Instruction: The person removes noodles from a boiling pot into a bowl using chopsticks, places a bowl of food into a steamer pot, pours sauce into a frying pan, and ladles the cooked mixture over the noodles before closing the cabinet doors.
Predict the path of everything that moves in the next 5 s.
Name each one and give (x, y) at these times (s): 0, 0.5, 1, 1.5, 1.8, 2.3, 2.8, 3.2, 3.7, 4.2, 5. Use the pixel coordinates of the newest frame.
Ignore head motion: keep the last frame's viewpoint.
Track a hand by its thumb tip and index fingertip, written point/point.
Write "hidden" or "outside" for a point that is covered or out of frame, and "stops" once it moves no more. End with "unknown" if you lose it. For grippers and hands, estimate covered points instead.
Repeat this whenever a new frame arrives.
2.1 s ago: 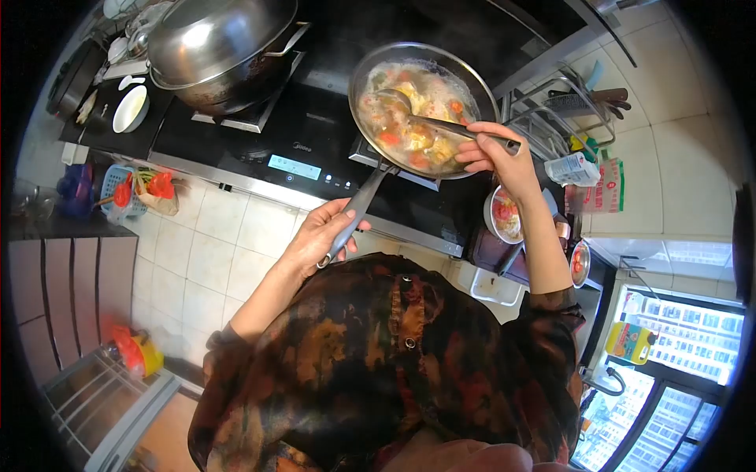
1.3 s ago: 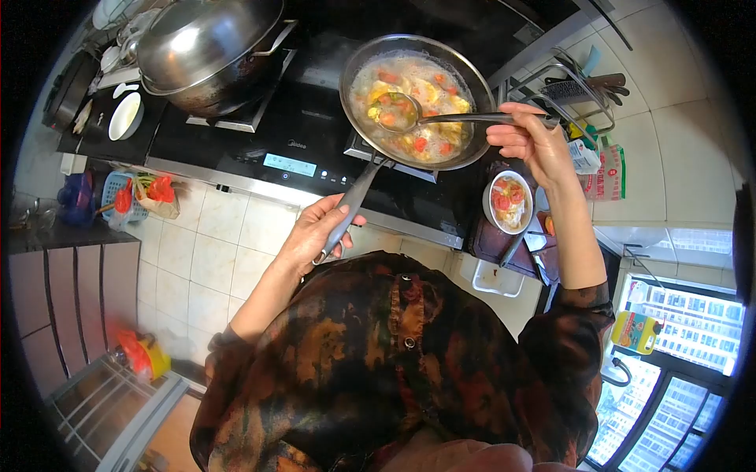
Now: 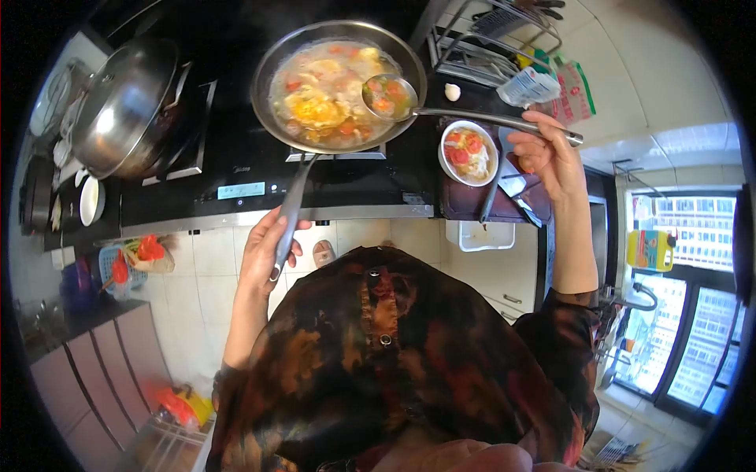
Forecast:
metal ladle: (455, 114) (541, 176) (540, 168) (495, 124) (383, 115) (365, 143) stops
pair of dark chopsticks: hidden hidden hidden hidden hidden hidden (523, 174) (529, 180) (563, 176) (527, 165) (531, 155)
left hand: (286, 217)/(295, 204) (286, 216)/(296, 204) (286, 218)/(294, 205) (284, 215)/(294, 204) (266, 212)/(289, 209) (297, 232)/(308, 229) (408, 219)/(409, 219) (437, 184)/(434, 190) (436, 153)/(426, 154) (451, 146)/(447, 156) (446, 147)/(446, 161)
right hand: (544, 126)/(524, 117) (594, 198)/(584, 188) (564, 220)/(559, 207) (529, 202)/(525, 183) (419, 186)/(399, 169) (507, 193)/(505, 185) (532, 189)/(531, 177) (526, 187)/(527, 177) (575, 175)/(564, 171) (535, 157)/(524, 158) (529, 146)/(520, 148)

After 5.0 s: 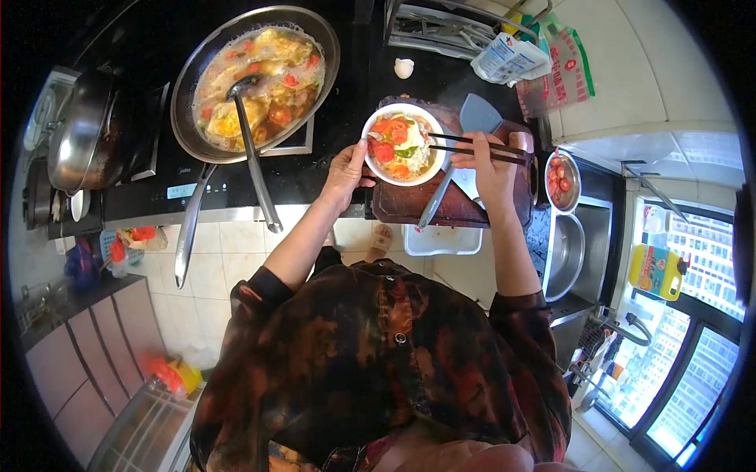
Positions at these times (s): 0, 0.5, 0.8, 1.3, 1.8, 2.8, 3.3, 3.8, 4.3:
white bowl of tomato noodles: (403, 144) (402, 144) (403, 144) (412, 148) (429, 164) (290, 289) (166, 313) (97, 281) (76, 237)
pair of dark chopsticks: (478, 147) (540, 148) (470, 157) (479, 173) (496, 180) (347, 290) (184, 300) (99, 259) (84, 226)
left hand: (365, 139)/(374, 154) (363, 138)/(372, 145) (367, 131)/(378, 141) (374, 132)/(387, 148) (395, 159)/(388, 151) (258, 307)/(277, 296) (151, 328)/(164, 319) (91, 296)/(99, 288) (66, 246)/(72, 241)
right hand: (476, 136)/(466, 137) (535, 129)/(530, 124) (457, 140)/(455, 145) (456, 144)/(458, 154) (478, 158)/(472, 146) (317, 275)/(313, 265) (166, 299)/(166, 290) (91, 264)/(93, 260) (77, 225)/(78, 221)

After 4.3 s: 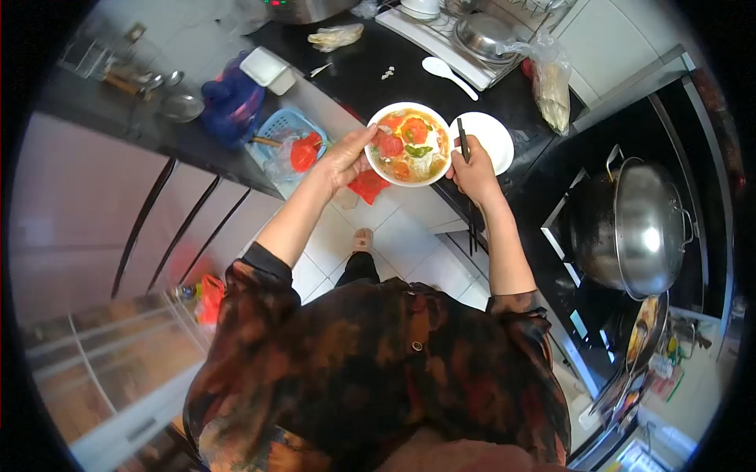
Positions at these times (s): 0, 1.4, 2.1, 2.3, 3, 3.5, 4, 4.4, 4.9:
white bowl of tomato noodles: (409, 144) (402, 116) stops
pair of dark chopsticks: (468, 183) (566, 230) (505, 208) stops
beige tote bag of vegetables: (345, 195) (345, 195) (345, 195) (345, 195) (345, 195) (325, 180) (323, 180) (315, 203) (295, 225)
red plastic bag: (369, 186) (369, 186) (369, 186) (369, 186) (369, 186) (369, 186) (369, 186) (341, 217) (313, 195)
red plastic bag: (306, 151) (306, 151) (306, 151) (306, 151) (306, 151) (306, 151) (306, 151) (306, 151) (274, 195)
left hand: (373, 122)/(386, 130) (269, 117)/(278, 125) (229, 243)/(244, 247) (237, 216)/(249, 222) (325, 170)/(328, 161) (327, 188)/(326, 184) (331, 182)/(331, 176) (313, 210)/(315, 206) (291, 212)/(292, 205)
right hand: (453, 153)/(453, 148) (564, 215)/(569, 207) (513, 228)/(520, 213) (475, 265)/(478, 253) (353, 275)/(353, 269) (348, 270)/(348, 265) (344, 267)/(345, 262) (332, 240)/(342, 230) (315, 233)/(326, 218)

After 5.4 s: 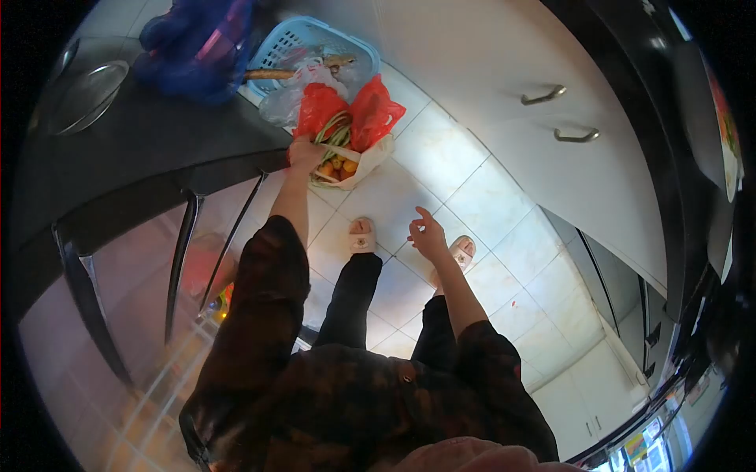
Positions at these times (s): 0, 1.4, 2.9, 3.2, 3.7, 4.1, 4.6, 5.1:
red plastic bag: (374, 113) (370, 136) stops
red plastic bag: (319, 114) (323, 133) stops
white cabinet door with hanging bin: (467, 47) (359, 12) (346, 22) (352, 35) (348, 27) (353, 43) (373, 58) (376, 68)
plain white cabinet door: (597, 189) (597, 189) (565, 281) (564, 279) (566, 275) (567, 273) (585, 288) (589, 287)
left hand: (322, 147)/(315, 142) (385, 125)/(398, 164) (349, 132)/(360, 138) (344, 129)/(365, 143) (341, 133)/(357, 140) (344, 143)/(352, 143) (372, 130)/(373, 135) (403, 138)/(398, 153)
right hand: (410, 227)/(417, 209) (467, 180)/(475, 165) (531, 348)/(545, 343) (531, 347)/(542, 339) (530, 344)/(536, 338) (527, 351)/(533, 345) (538, 378)/(555, 376) (535, 382)/(551, 381)

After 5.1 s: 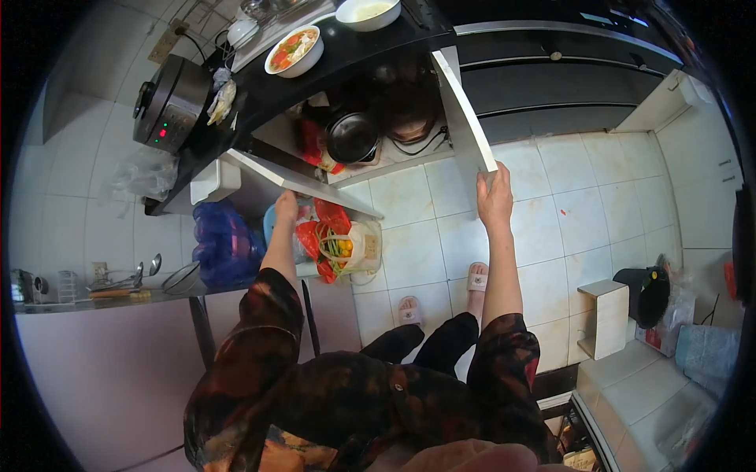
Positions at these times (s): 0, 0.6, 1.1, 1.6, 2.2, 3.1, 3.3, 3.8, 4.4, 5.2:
white cabinet door with hanging bin: (289, 186) (289, 151) stops
plain white cabinet door: (464, 118) (415, 125) (400, 115) stops
left hand: (287, 185)/(301, 193) (330, 164)/(311, 149) (314, 172)/(300, 155) (370, 213)/(359, 183) (481, 239)/(491, 198) (394, 220)/(388, 208) (361, 218)/(362, 223) (320, 238)/(319, 251) (284, 255)/(289, 275) (380, 427)/(364, 436)
right hand: (483, 177)/(492, 161) (379, 191)/(383, 158) (340, 152)/(339, 124) (469, 279)/(478, 263) (550, 307)/(566, 291) (536, 200)/(535, 177) (511, 205)/(508, 179) (454, 220)/(454, 196) (417, 215)/(413, 192) (324, 317)/(303, 320)

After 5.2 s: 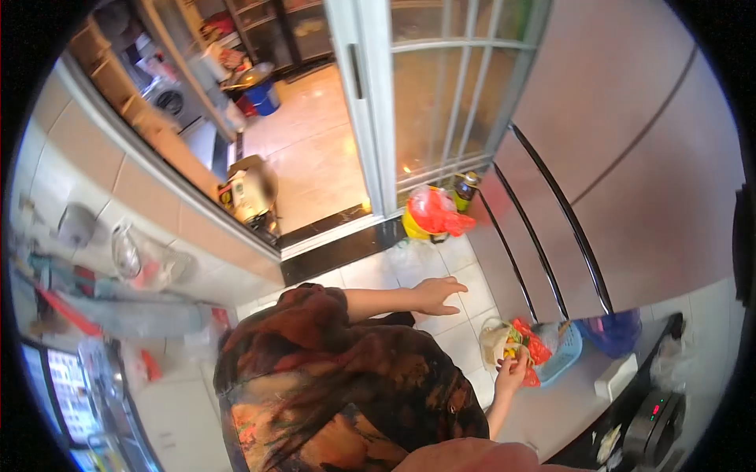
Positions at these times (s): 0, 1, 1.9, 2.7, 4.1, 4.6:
left hand: (457, 310)/(465, 291) (286, 209)/(286, 199) (261, 277)/(228, 278) (254, 434)/(251, 439) (503, 400)/(506, 396) (545, 381)/(548, 378)
right hand: (508, 359)/(523, 349) (322, 206)/(321, 193) (288, 218)/(277, 218) (253, 386)/(246, 392) (419, 422)/(424, 431) (490, 448)/(493, 450)

